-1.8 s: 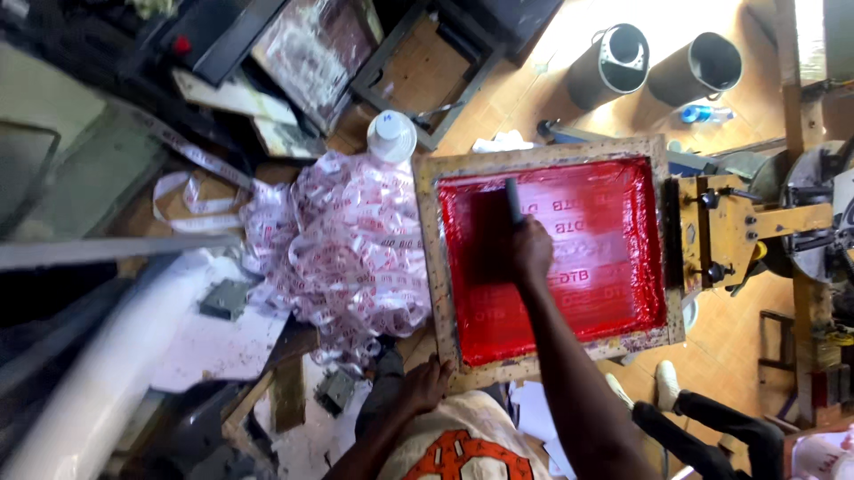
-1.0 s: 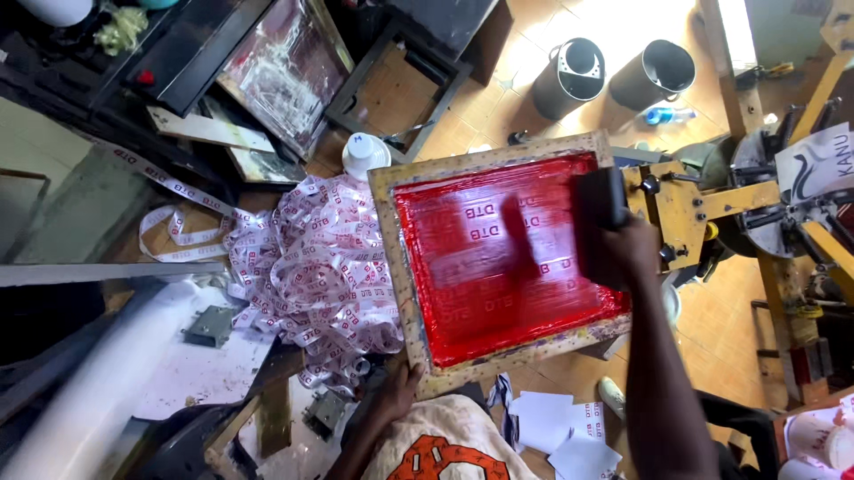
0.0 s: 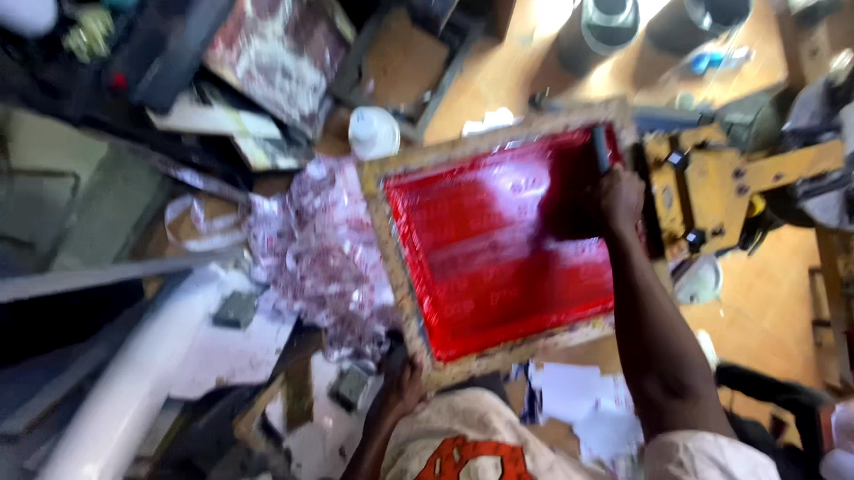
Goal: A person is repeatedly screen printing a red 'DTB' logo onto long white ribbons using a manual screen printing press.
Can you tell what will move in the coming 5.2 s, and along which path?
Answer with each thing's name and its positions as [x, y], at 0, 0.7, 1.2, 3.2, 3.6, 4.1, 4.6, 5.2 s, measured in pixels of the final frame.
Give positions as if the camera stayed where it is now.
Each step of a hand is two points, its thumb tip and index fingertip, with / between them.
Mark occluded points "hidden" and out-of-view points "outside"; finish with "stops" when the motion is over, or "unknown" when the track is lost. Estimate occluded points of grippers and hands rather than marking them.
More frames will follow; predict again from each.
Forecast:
squeegee: [598, 176] [416, 232] [516, 223] [786, 150] hidden hidden hidden hidden
wooden printing screen with red ink: [504, 247] [510, 244] [504, 247] [681, 206] [624, 126] hidden hidden hidden
white ribbon: hidden hidden hidden [512, 302] [512, 302] [532, 288] [554, 288] [451, 314]
left hand: [418, 355]/[422, 360] [431, 354]/[430, 364] [422, 354]/[430, 369] [442, 324]/[445, 327] [433, 329]/[430, 334] [426, 331]/[424, 333] [435, 324]/[431, 324] [254, 364]/[255, 369]
right hand: [595, 193]/[607, 189] [425, 242]/[430, 240] [509, 235]/[521, 230] [672, 380]/[729, 381] [626, 288]/[641, 277] [634, 263]/[620, 264] [649, 269]/[649, 261] [615, 267]/[618, 272]

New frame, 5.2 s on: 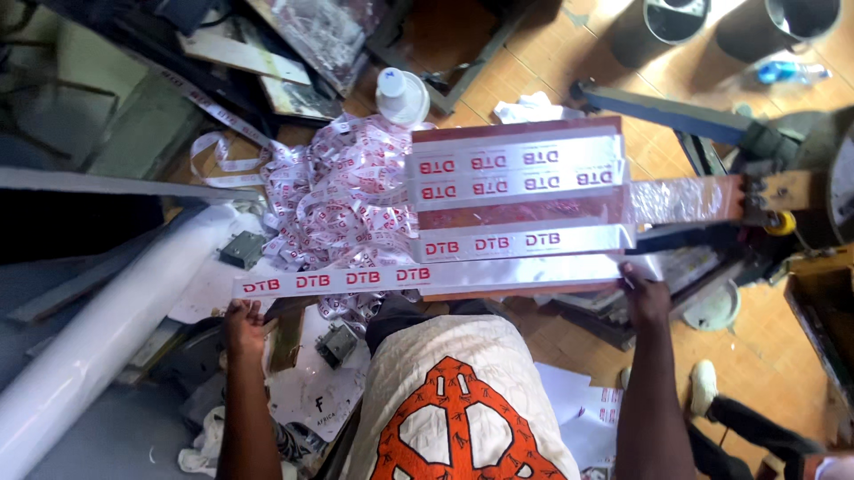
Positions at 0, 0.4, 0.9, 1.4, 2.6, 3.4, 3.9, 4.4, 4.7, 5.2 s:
white ribbon: [434, 276] [422, 275] [423, 276] [437, 271] [514, 272] stops
white ribbon: [520, 243] [520, 243] [520, 243] [520, 243] [508, 241] [462, 239] [446, 245] [446, 247] [483, 242] [517, 247]
left hand: [241, 294]/[241, 299] [225, 294]/[225, 295] [235, 290]/[235, 290] [293, 271]/[292, 270] [403, 251]/[407, 253] [307, 260]/[301, 262] [275, 264]/[282, 264] [276, 264]/[277, 263] [338, 258]/[322, 244] [450, 242]/[449, 228]
right hand: [621, 263]/[623, 269] [620, 253]/[623, 263] [620, 255]/[626, 262] [612, 257]/[629, 272] [635, 224]/[627, 232] [634, 253]/[639, 242] [624, 234]/[626, 248] [612, 234]/[623, 244] [594, 258]/[607, 265] [600, 250]/[607, 249]

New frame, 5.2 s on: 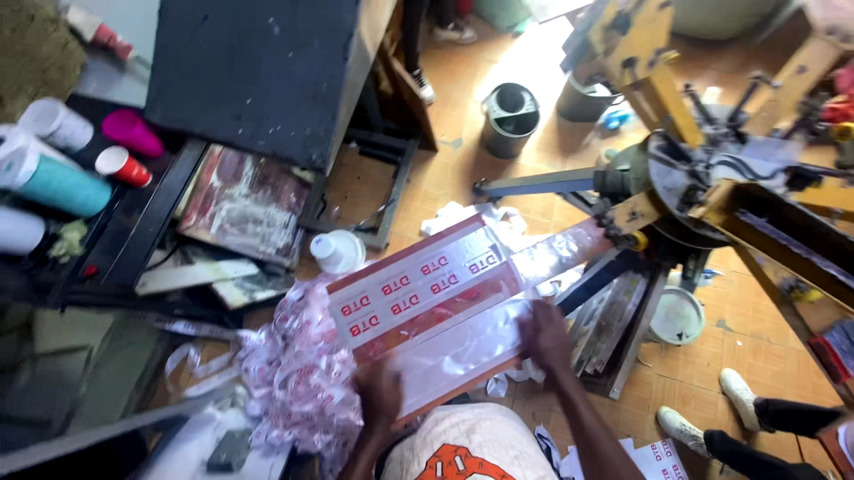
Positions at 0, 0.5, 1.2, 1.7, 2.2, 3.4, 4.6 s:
white ribbon: [451, 347] [443, 351] [449, 353] [446, 354] [443, 353] [444, 365] [444, 365]
white ribbon: [424, 296] [424, 296] [424, 296] [424, 296] [424, 296] [382, 346] [376, 349]
left hand: [397, 366]/[391, 354] [348, 347]/[350, 347] [355, 337]/[358, 346] [350, 337]/[356, 346] [354, 340]/[359, 342] [213, 457]/[218, 453] [204, 455]/[209, 456]
right hand: [518, 320]/[524, 318] [467, 326]/[469, 322] [463, 331]/[461, 331] [462, 331]/[460, 331] [456, 335]/[451, 337] [518, 257]/[529, 268] [509, 265]/[528, 266]

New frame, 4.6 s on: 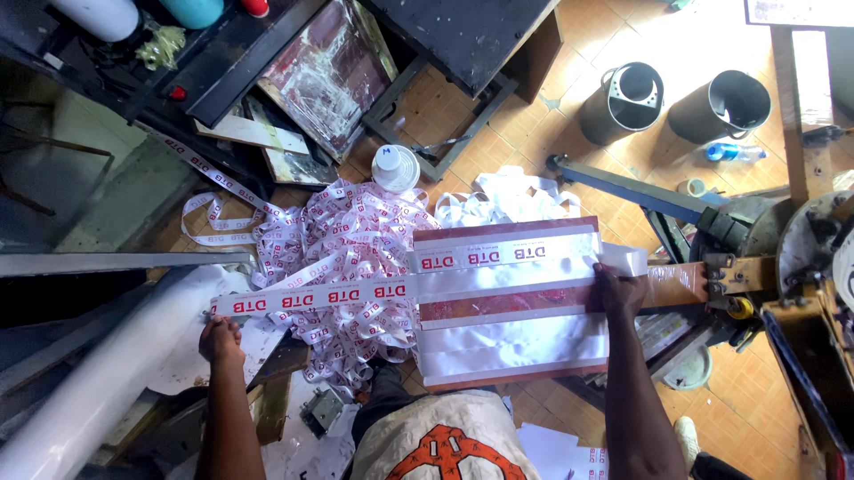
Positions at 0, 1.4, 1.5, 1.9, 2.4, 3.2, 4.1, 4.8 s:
white ribbon: [427, 287] [499, 280] [499, 279] [503, 285] stops
white ribbon: [504, 255] [504, 255] [504, 255] [506, 258] [445, 267] [439, 273] [456, 273] [489, 257]
left hand: [228, 316]/[233, 318] [410, 269]/[411, 274] [411, 271]/[411, 278] [435, 275]/[435, 276] [293, 298]/[295, 297] [266, 307]/[274, 306] [317, 296]/[310, 296] [451, 303]/[439, 276]
right hand: [597, 264]/[614, 271] [520, 296]/[520, 291] [517, 294]/[516, 291] [560, 276]/[516, 278] [600, 244]/[604, 235] [592, 249]/[603, 250] [570, 257]/[601, 255] [534, 276]/[540, 265]

